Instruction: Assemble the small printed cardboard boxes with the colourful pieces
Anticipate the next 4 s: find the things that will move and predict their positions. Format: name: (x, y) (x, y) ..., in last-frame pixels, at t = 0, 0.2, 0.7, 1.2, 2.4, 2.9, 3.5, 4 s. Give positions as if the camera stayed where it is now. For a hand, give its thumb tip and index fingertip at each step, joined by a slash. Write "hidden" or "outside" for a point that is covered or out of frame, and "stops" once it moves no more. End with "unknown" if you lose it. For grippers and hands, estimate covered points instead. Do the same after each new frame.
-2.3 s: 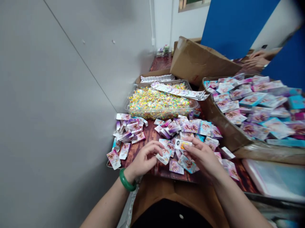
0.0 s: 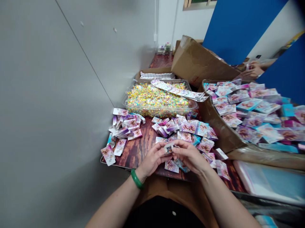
white nail sticker strip: hidden hidden hidden hidden (172, 88) (187, 87) (173, 148) (174, 148)
left hand: (165, 149)/(168, 146) (166, 148)/(167, 146) (161, 142)/(166, 143) (163, 141)/(166, 142) (158, 136)/(158, 136) (158, 113)/(166, 117) (179, 136)/(173, 126) (174, 152)/(172, 146)
right hand: (173, 150)/(171, 146) (171, 149)/(170, 147) (168, 152)/(165, 150) (169, 149)/(165, 148) (185, 98)/(189, 93) (184, 91)/(196, 88) (179, 153)/(176, 134) (185, 136)/(187, 139)

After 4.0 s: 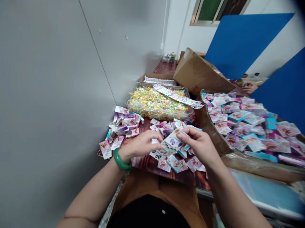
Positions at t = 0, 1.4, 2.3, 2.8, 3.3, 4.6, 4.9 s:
white nail sticker strip: (168, 145) (156, 149) (157, 145) (164, 143) (174, 150) (169, 147) (167, 147)
left hand: (167, 148)/(166, 144) (162, 139)/(167, 138) unknown
right hand: (178, 136)/(179, 138) (166, 145)/(164, 137) (162, 149)/(168, 132) (172, 140)/(169, 139) (172, 151)/(171, 151) (168, 147)/(167, 149) (168, 145)/(166, 149)

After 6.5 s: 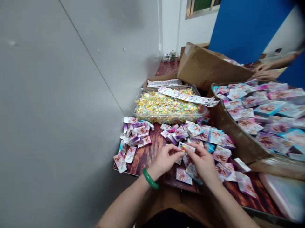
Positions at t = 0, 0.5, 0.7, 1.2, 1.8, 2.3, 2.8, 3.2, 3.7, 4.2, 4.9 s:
purple printed cardboard box: hidden hidden (134, 134) (171, 153) (176, 156) (178, 157) (180, 157) (179, 155) (176, 153) (174, 154) (179, 155)
white nail sticker strip: (187, 148) (189, 153) (191, 152) (194, 149) (187, 151) (187, 155) hidden hidden hidden hidden hidden
small yellow and orange piece: (183, 149) (186, 155) (188, 155) (190, 151) hidden hidden hidden hidden hidden hidden hidden
left hand: (180, 150)/(177, 150) (136, 140)/(139, 137) (137, 137)/(139, 128) (170, 151)/(170, 146) (176, 154)/(176, 149) (179, 155)/(178, 149) (175, 156)/(176, 151) (177, 155)/(179, 152) (175, 152)/(176, 149) (173, 150)/(175, 149) (176, 150)/(180, 147)
right hand: (184, 148)/(184, 145) (187, 153)/(187, 150) (188, 152)/(188, 149) (191, 149)/(191, 145) (185, 152)/(189, 147) (188, 152)/(188, 151) (184, 154)/(184, 154) (181, 156)/(181, 154) (180, 155)/(179, 153) (180, 153)/(178, 153) (183, 153)/(177, 149)

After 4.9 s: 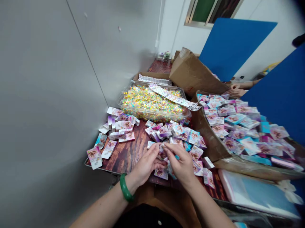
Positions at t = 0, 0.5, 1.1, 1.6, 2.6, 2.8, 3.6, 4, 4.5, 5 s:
purple printed cardboard box: (162, 152) (156, 143) hidden hidden hidden hidden hidden hidden hidden hidden
white nail sticker strip: hidden hidden (167, 95) (167, 95) (160, 128) (163, 121) (160, 122) (162, 124) (165, 132) (170, 132)
left hand: (160, 147)/(164, 145) (154, 138)/(156, 136) (152, 122)/(152, 121) (156, 122)/(157, 123) (170, 126)/(167, 126) (159, 128)/(156, 117) (159, 122)/(160, 124) (161, 125)/(159, 125) (141, 101)/(141, 100) (144, 98)/(143, 98)
right hand: (166, 150)/(161, 146) (161, 136)/(156, 133) (179, 102)/(181, 101) (178, 103)/(181, 102) (168, 123)/(166, 122) (168, 118)/(171, 121) (169, 123)/(175, 106) (167, 121)/(164, 118) (164, 134)/(161, 135) (170, 133)/(168, 134)

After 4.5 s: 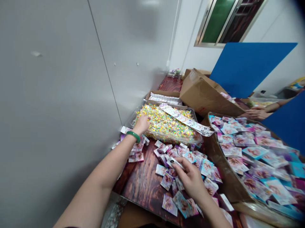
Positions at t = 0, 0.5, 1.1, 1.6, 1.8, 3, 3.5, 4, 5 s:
purple printed cardboard box: hidden hidden hidden hidden hidden (156, 166) (160, 173) (162, 173) (166, 172)
white nail sticker strip: (176, 163) (181, 162) (179, 155) (175, 170) (168, 178) (167, 177) (172, 172) hidden hidden
small green and yellow piece: hidden hidden (175, 148) (173, 169) (166, 176) (166, 179) (170, 172) hidden hidden
left hand: (153, 124)/(153, 123) (156, 119)/(154, 119) (175, 147)/(175, 150) (166, 171)/(174, 169) (161, 185)/(170, 184) (159, 177)/(157, 160) (159, 176)/(160, 166) (162, 178)/(161, 167) (164, 173)/(167, 169)
right hand: (175, 165)/(172, 165) (180, 163)/(178, 163) (179, 155)/(180, 152) (178, 164)/(170, 164) (169, 181)/(167, 175) (168, 177)/(168, 172) (171, 171)/(172, 166) (169, 170)/(170, 170) (165, 172)/(165, 166)

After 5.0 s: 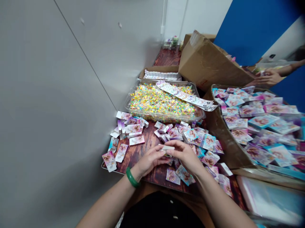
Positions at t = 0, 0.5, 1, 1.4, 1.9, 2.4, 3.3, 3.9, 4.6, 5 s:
purple printed cardboard box: (167, 151) (163, 149) (165, 149) (165, 149) (166, 149) (204, 156) hidden hidden hidden hidden
white nail sticker strip: hidden hidden hidden hidden hidden (188, 94) (178, 90) (172, 121) (164, 138) (165, 133)
left hand: (165, 152)/(168, 148) (160, 146)/(165, 144) (163, 146)/(167, 146) (163, 144)/(167, 144) (167, 145)/(170, 144) (176, 153)/(173, 146) (162, 139)/(164, 139) (173, 120)/(175, 124) (166, 134)/(163, 141) (167, 135)/(164, 127)
right hand: (166, 151)/(166, 145) (165, 153)/(160, 147) (167, 146)/(165, 146) (169, 147)/(165, 145) (170, 154)/(165, 144) (207, 158)/(202, 150) (188, 99)/(193, 92) (177, 134)/(179, 116) (179, 122)/(182, 115) (174, 130)/(170, 130)

